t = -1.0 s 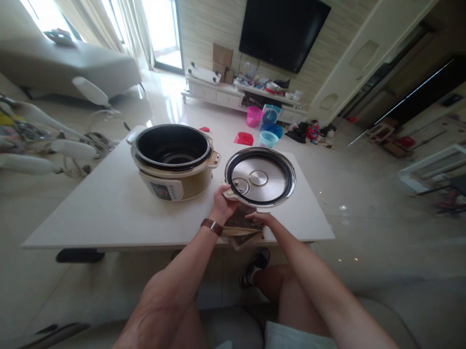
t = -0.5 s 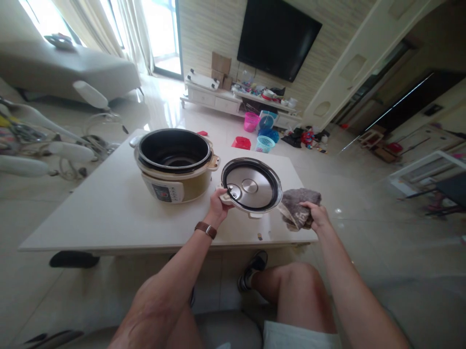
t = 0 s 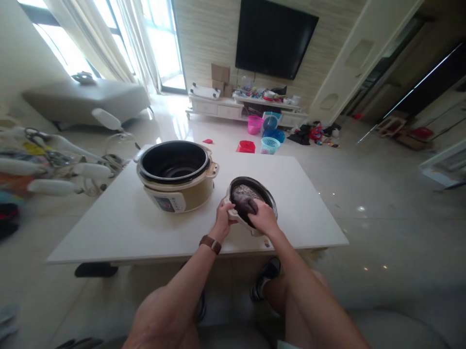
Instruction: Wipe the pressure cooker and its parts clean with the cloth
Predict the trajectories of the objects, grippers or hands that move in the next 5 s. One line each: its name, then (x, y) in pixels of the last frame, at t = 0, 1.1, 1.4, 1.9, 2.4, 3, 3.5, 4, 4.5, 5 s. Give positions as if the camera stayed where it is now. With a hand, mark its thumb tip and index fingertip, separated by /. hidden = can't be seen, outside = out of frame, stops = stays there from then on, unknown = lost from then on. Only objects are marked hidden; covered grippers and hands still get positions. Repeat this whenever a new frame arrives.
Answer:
gray-brown patterned cloth: (245, 201) (249, 195) (249, 196) (249, 194) (248, 198) (246, 202) (249, 197) (250, 196) stops
right hand: (251, 212)/(250, 206) (245, 206)/(241, 197) (245, 208)/(240, 200) (247, 206)/(240, 197) (248, 209)/(241, 202) (249, 202)/(243, 197) (243, 210)/(234, 197) (246, 210)/(236, 198) (248, 209)/(240, 198) (253, 205)/(245, 194)

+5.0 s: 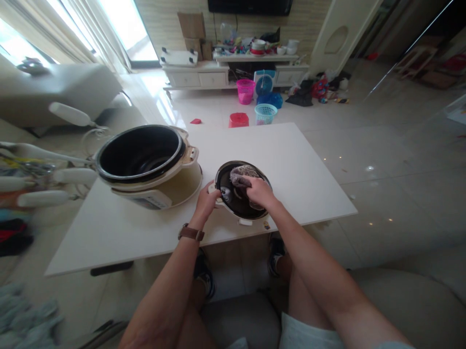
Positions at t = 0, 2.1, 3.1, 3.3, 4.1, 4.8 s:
right hand: (246, 189)/(236, 178) (244, 194)/(234, 183) (233, 195)/(229, 185) stops

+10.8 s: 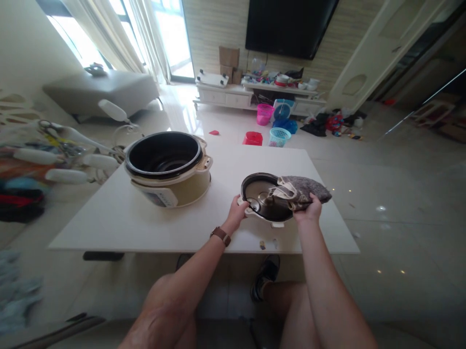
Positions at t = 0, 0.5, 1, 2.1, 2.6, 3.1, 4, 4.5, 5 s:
round steel-lined pressure cooker lid: (268, 199) (283, 191) (275, 198) (257, 207) stops
gray-brown patterned cloth: (301, 192) (317, 194) (309, 193) (241, 184) (259, 198) (268, 209) (265, 211) (264, 182) (274, 202)
left hand: (250, 202)/(243, 194) (274, 205)/(261, 196) (263, 209)/(254, 201) (245, 186)/(241, 182) (260, 212)/(270, 196) (260, 212)/(269, 209) (249, 212)/(264, 211) (259, 195)/(261, 184) (262, 211)/(277, 204)
right hand: (308, 193)/(305, 186) (324, 197)/(320, 191) (318, 191)/(316, 188) (281, 198)/(287, 193) (281, 198)/(277, 200) (288, 197)/(279, 200) (285, 197)/(282, 198) (288, 195)/(280, 197) (289, 195)/(280, 196)

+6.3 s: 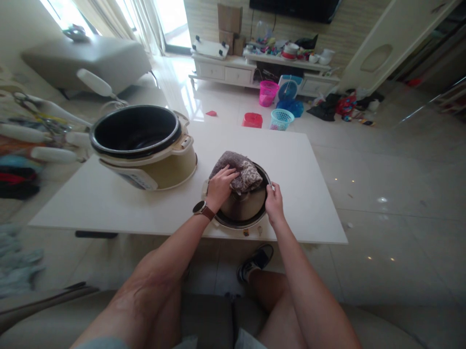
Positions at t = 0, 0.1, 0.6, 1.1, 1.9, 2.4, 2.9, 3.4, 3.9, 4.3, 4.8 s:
round steel-lined pressure cooker lid: (240, 196) (239, 195) (240, 194) (242, 193) (241, 193) (240, 192) (240, 192) (239, 192) (253, 192) (270, 186) (294, 173)
gray-brown patterned cloth: (238, 174) (235, 175) (225, 168) (223, 180) (240, 203) (239, 191) (246, 209) (240, 181) (253, 197) (219, 167) (215, 183)
left hand: (228, 184)/(241, 175) (224, 186)/(238, 179) (206, 176)/(215, 165) (214, 187)/(224, 183) (224, 206)/(230, 207) (225, 195)/(234, 193) (231, 213)/(244, 217) (232, 191)/(244, 182) (242, 205)/(254, 200) (220, 169)/(225, 166) (216, 182)/(217, 179)

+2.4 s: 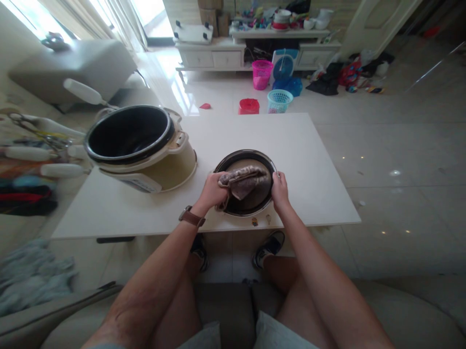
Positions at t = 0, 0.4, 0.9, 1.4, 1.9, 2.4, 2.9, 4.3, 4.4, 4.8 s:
round steel-lined pressure cooker lid: (244, 183) (244, 183) (243, 183) (257, 181) (274, 173) (298, 157) (296, 147) hidden hidden (296, 145)
gray-brown patterned cloth: (242, 182) (251, 200) (242, 172) (257, 186) (218, 161) (217, 177) (219, 189) (207, 184) (206, 182) (202, 181)
black inner cooking pot: (130, 136) (130, 136) (130, 136) (130, 136) (130, 136) (130, 136) (130, 136) (129, 133) (116, 125) (108, 63)
left hand: (228, 188)/(238, 185) (236, 205)/(251, 208) (235, 183)/(246, 173) (247, 196)/(259, 190) (220, 163)/(224, 158) (217, 176)/(218, 173) (217, 187)/(216, 184) (204, 180)/(201, 175) stops

